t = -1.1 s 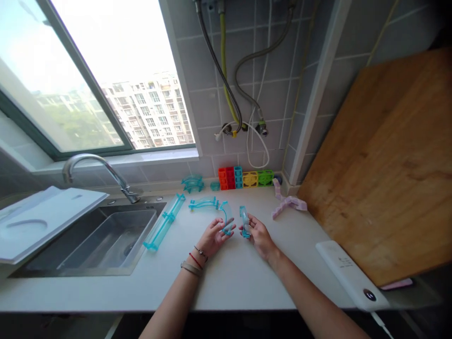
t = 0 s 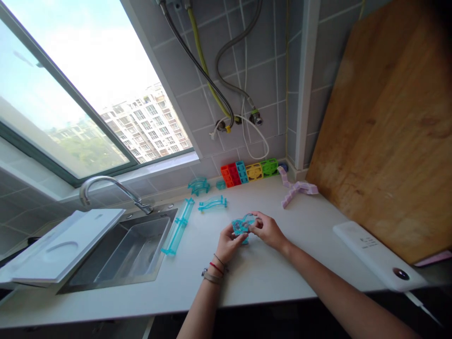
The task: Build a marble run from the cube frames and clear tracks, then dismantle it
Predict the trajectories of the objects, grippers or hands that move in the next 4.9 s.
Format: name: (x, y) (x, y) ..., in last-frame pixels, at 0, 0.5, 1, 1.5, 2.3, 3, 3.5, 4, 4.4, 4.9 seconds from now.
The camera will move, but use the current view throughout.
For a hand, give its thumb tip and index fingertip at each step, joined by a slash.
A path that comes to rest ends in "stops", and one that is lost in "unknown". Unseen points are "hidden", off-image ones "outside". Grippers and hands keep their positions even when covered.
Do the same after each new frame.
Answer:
clear blue curved track: (241, 233) (244, 236) (245, 237) (244, 236) (233, 231) (239, 237) (244, 231) (243, 224) (236, 227) (235, 218)
clear blue curved track: (244, 223) (240, 219) (240, 219) (240, 216) (244, 220) (243, 226) (242, 219) (244, 220) (236, 223) (234, 214)
left hand: (248, 235)/(245, 224) (243, 227)/(241, 223) (245, 230)/(245, 222) (241, 227)/(240, 223) (229, 222)/(233, 229) (237, 222)/(240, 227) (244, 230)/(241, 231) (235, 225)/(234, 218) (227, 221)/(227, 217) (225, 214)/(221, 206)
right hand: (247, 227)/(248, 216) (245, 227)/(245, 221) (245, 228)/(245, 227) (246, 226)/(245, 224) (248, 226)/(246, 212) (251, 229)/(236, 219) (245, 226)/(243, 220) (245, 231)/(243, 219) (248, 223)/(248, 214) (241, 212)/(242, 204)

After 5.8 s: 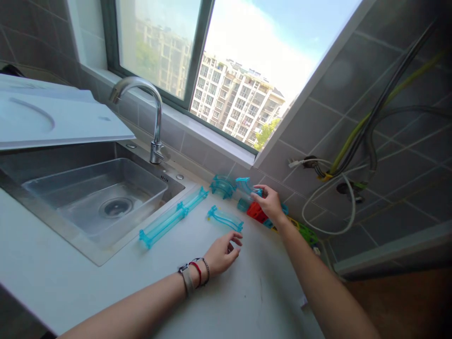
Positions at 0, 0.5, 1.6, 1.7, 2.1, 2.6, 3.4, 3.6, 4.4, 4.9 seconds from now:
clear blue curved track: (248, 189) (236, 184) (246, 230) (249, 230) (254, 230) (242, 239) (243, 248) (243, 250) (243, 251) (241, 245)
clear blue curved track: (248, 186) (236, 180) (247, 226) (250, 226) (254, 226) (243, 234) (244, 240) (243, 240) (244, 243) (243, 240)
left hand: (239, 250)/(243, 240) (237, 233)/(239, 239) (238, 232)/(232, 220) (237, 233)/(233, 219) (234, 226)/(232, 219) (245, 245)/(239, 227) (243, 240)/(242, 239) (244, 241)/(241, 240) (246, 245)/(243, 245) (245, 242)/(242, 238)
right hand: (252, 194)/(253, 189) (240, 185)/(244, 171) (250, 223)/(244, 218) (251, 223)/(243, 217) (256, 227)/(251, 220) (249, 233)/(247, 226) (249, 235)/(252, 239) (249, 235)/(252, 240) (250, 237)/(253, 241) (244, 244)/(244, 229)

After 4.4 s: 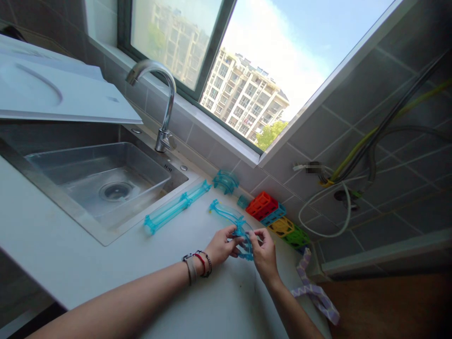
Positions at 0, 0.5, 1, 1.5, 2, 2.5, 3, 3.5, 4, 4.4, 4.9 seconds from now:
clear blue curved track: (243, 244) (242, 238) (236, 228) (241, 239) (241, 240) (244, 242) (262, 212) (234, 169) (231, 172) stops
clear blue curved track: (244, 237) (244, 234) (238, 223) (246, 236) (247, 237) (249, 238) (265, 209) (235, 165) (232, 168) stops
left hand: (247, 239)/(243, 239) (247, 235)/(243, 232) (240, 224)/(236, 223) (244, 237)/(237, 231) (244, 238)/(237, 230) (248, 238)/(237, 225) (246, 241)/(239, 230) (242, 244)/(242, 246) (243, 238)/(243, 248) (240, 234)/(243, 250) (241, 234)/(243, 249)
right hand: (252, 232)/(253, 236) (246, 237)/(245, 224) (240, 236)/(241, 218) (240, 249)/(243, 237) (242, 248)/(243, 238) (245, 249)/(246, 242) (261, 220)/(261, 215) (238, 173)/(240, 166) stops

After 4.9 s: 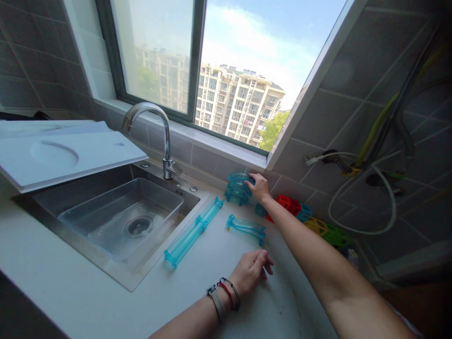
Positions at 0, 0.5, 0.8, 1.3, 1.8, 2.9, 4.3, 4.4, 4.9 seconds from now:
purple and white snake puzzle: (370, 298) (370, 298) (370, 298) (370, 298) (370, 298) (370, 298) hidden (350, 279) (304, 248)
left hand: (266, 251)/(273, 267) (267, 251)/(273, 267) (265, 249)/(274, 268) (265, 250)/(274, 267) (266, 250)/(274, 267) (275, 260)/(274, 268) unknown
right hand: (246, 181)/(247, 175) (246, 181)/(247, 175) (249, 180)/(249, 175) (248, 182)/(249, 176) (246, 183)/(249, 175) (320, 310)/(312, 303) (326, 336)/(327, 337) (325, 333)/(326, 338) (332, 320)/(325, 307)

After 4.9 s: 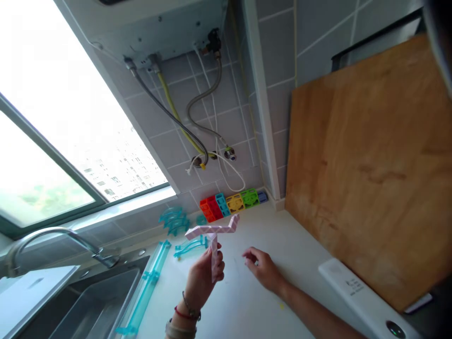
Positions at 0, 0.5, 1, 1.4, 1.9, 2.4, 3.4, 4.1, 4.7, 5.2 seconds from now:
purple and white snake puzzle: (214, 234) (223, 248) (221, 248) (212, 261) (217, 264) (220, 263) (220, 253) (221, 265) (227, 274) (218, 283)
left hand: (216, 249)/(221, 247) (220, 263)/(229, 268) (236, 270)/(236, 253) (227, 266)/(232, 256) (235, 271)/(240, 259) (222, 264)/(231, 257) (214, 262)/(236, 256) (211, 257)/(219, 258) (217, 261)/(227, 261) (214, 266)/(228, 269)
right hand: (248, 262)/(243, 257) (247, 253)/(248, 242) (242, 259)/(240, 255) (238, 272)/(239, 264) (237, 276)/(233, 265) (238, 276)/(236, 264) (240, 282)/(232, 265) (241, 291)/(234, 277) (234, 298)/(232, 287) (229, 299)/(232, 306)

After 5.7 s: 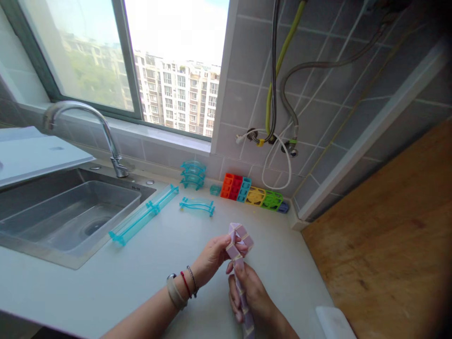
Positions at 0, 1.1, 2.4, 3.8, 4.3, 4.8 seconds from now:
purple and white snake puzzle: (238, 262) (243, 275) (233, 274) (260, 312) (252, 288) (252, 288)
left hand: (232, 236)/(242, 245) (236, 246)/(247, 252) (237, 241)/(246, 261) (265, 299)/(272, 334) (252, 270)/(263, 298) (252, 272)/(262, 295)
right hand: (240, 264)/(231, 274) (245, 264)/(237, 281) (260, 247)/(243, 261) (260, 256)/(243, 254) (268, 257)/(260, 239) (272, 263)/(265, 242)

